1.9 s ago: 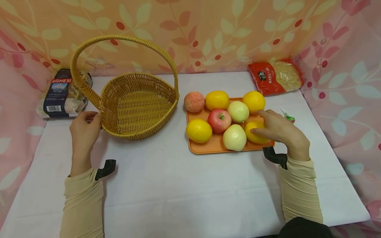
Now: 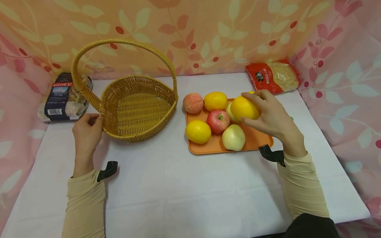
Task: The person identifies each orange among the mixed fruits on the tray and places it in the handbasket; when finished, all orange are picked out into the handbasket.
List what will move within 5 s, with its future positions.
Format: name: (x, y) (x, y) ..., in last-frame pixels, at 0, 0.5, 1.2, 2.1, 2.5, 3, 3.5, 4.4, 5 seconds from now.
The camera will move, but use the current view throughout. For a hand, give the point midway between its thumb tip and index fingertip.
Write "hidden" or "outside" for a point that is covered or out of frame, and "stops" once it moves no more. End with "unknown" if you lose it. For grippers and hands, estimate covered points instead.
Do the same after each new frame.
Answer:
yellow-orange citrus fruit: (245, 110) (218, 101) (178, 102) (153, 106) (151, 106) (153, 111) (154, 110) stops
right hand: (243, 107) (215, 101) (173, 102) (149, 106) (146, 105) (148, 110) (147, 108) (156, 107) (226, 90)

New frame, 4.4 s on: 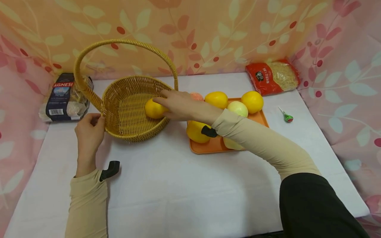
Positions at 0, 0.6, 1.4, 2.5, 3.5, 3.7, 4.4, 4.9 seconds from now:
yellow-orange citrus fruit: (252, 102) (252, 102) (252, 103) (253, 97) (189, 90) (172, 98) (141, 111) (138, 114)
right hand: (157, 107) (226, 90) (251, 94) (251, 89) (184, 90) (167, 97) (136, 111) (133, 115)

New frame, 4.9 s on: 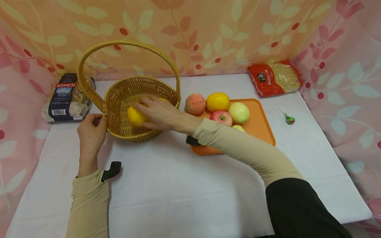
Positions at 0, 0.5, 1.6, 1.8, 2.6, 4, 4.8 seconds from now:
yellow-orange citrus fruit: (140, 115) (138, 123) (140, 124) stops
right hand: (134, 116) (132, 122) (135, 123) (135, 123) (148, 114) (191, 135) (191, 139)

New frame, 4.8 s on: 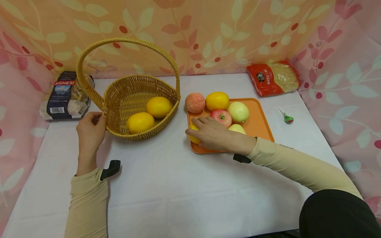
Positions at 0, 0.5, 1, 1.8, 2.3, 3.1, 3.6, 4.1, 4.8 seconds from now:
yellow-orange citrus fruit: (199, 133) (199, 133) (198, 131) (177, 111) (160, 104) (142, 90) (138, 85) (142, 86) (143, 91)
right hand: (191, 138) (191, 139) (190, 134) (171, 114) (157, 105) (140, 89) (136, 84) (137, 84) (136, 89)

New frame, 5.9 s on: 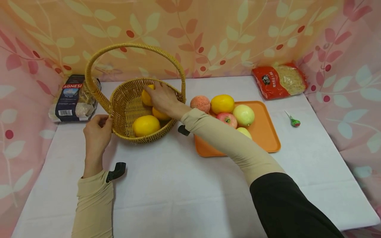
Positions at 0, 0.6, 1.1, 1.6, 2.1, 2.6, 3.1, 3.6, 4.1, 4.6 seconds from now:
yellow-orange citrus fruit: (223, 104) (223, 104) (223, 104) (223, 104) (222, 104) (222, 104) (221, 96) (210, 92) (188, 101) (165, 105)
right hand: (145, 92) (160, 99) (200, 89) (215, 98) (216, 102) (217, 102) (217, 91) (206, 89) (184, 99) (159, 102)

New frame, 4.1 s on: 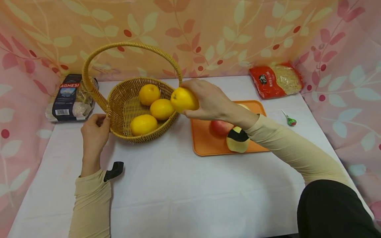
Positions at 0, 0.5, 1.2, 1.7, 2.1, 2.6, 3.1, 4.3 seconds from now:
yellow-orange citrus fruit: (185, 100) (162, 104) (137, 98) (131, 100) (130, 101) (132, 106) (135, 107) (136, 107)
right hand: (181, 98) (157, 101) (133, 96) (127, 97) (126, 99) (128, 104) (128, 106) (139, 104)

